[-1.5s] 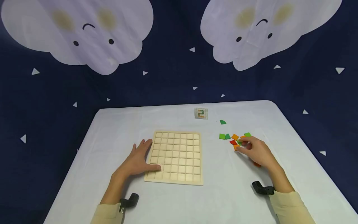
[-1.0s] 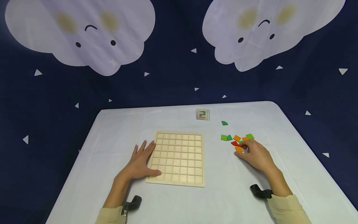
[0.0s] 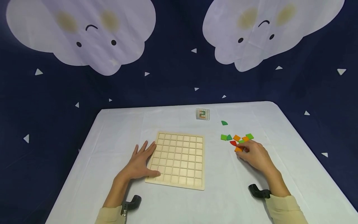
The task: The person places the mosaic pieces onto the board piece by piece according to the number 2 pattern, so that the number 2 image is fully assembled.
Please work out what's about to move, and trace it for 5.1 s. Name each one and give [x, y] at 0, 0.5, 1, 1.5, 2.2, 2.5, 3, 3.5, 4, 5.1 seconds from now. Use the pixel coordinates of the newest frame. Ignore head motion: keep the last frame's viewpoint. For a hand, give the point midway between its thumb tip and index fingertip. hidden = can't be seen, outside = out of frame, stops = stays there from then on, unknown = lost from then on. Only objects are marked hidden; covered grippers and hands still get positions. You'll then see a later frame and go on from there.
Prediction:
orange square tile: [238, 149] [234, 149] [227, 148] [223, 147] [217, 146] [215, 146] [208, 146] [202, 145] [196, 144] [186, 144]
right hand: [238, 151] [233, 149] [226, 149] [222, 148] [216, 146] [214, 146] [207, 146] [201, 145] [195, 145] [185, 144]

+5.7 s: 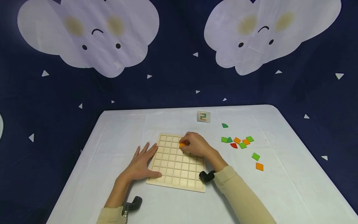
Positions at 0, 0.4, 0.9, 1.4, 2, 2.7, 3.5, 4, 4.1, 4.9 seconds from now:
orange square tile: [182, 145] [179, 145] [176, 145] stops
right hand: [180, 146] [178, 146] [174, 147] [173, 145] [174, 145] [182, 144] [197, 141] [208, 138] [211, 137] [224, 138]

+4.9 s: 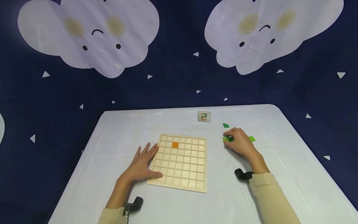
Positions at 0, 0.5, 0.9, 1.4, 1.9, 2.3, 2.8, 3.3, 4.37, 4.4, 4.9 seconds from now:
light green square tile: [225, 139] [225, 140] [221, 140] [215, 141] [205, 142] [199, 143] [191, 144] [186, 144] [182, 145] stops
right hand: [225, 138] [225, 140] [221, 140] [214, 141] [204, 142] [199, 143] [190, 144] [185, 145] [180, 146] stops

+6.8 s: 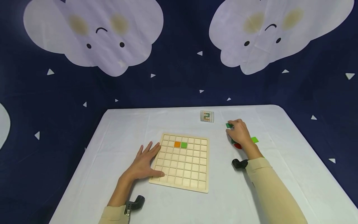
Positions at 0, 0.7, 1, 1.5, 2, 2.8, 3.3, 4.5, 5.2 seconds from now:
dark green quarter-circle tile: [229, 126] [227, 127] [226, 127] [226, 129] [221, 131] [211, 136] [206, 138] [193, 144] [190, 146]
right hand: [229, 126] [228, 127] [227, 127] [226, 129] [221, 131] [211, 136] [205, 138] [192, 145] [190, 147]

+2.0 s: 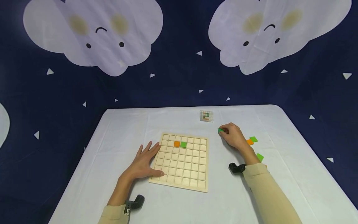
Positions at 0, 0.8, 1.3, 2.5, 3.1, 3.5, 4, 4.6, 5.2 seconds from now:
dark green quarter-circle tile: [220, 131] [210, 135] [205, 138] [193, 144] [190, 146] stops
right hand: [221, 130] [211, 136] [205, 138] [192, 144] [189, 146] [190, 146] [191, 146] [194, 144] [206, 141]

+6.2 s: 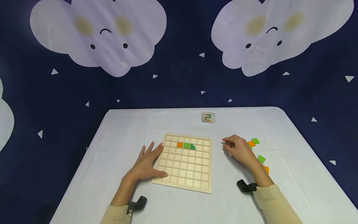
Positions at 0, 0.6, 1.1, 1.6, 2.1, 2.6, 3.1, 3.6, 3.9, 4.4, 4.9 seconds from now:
light green square tile: [248, 147] [248, 147] [248, 147] [248, 147] [247, 147] [242, 146] [235, 145] [228, 147] [224, 147] [218, 147] [212, 148]
right hand: [224, 143] [235, 143] [245, 144] [248, 147] [247, 147] [243, 146] [236, 146] [228, 147] [224, 147] [218, 148] [212, 149]

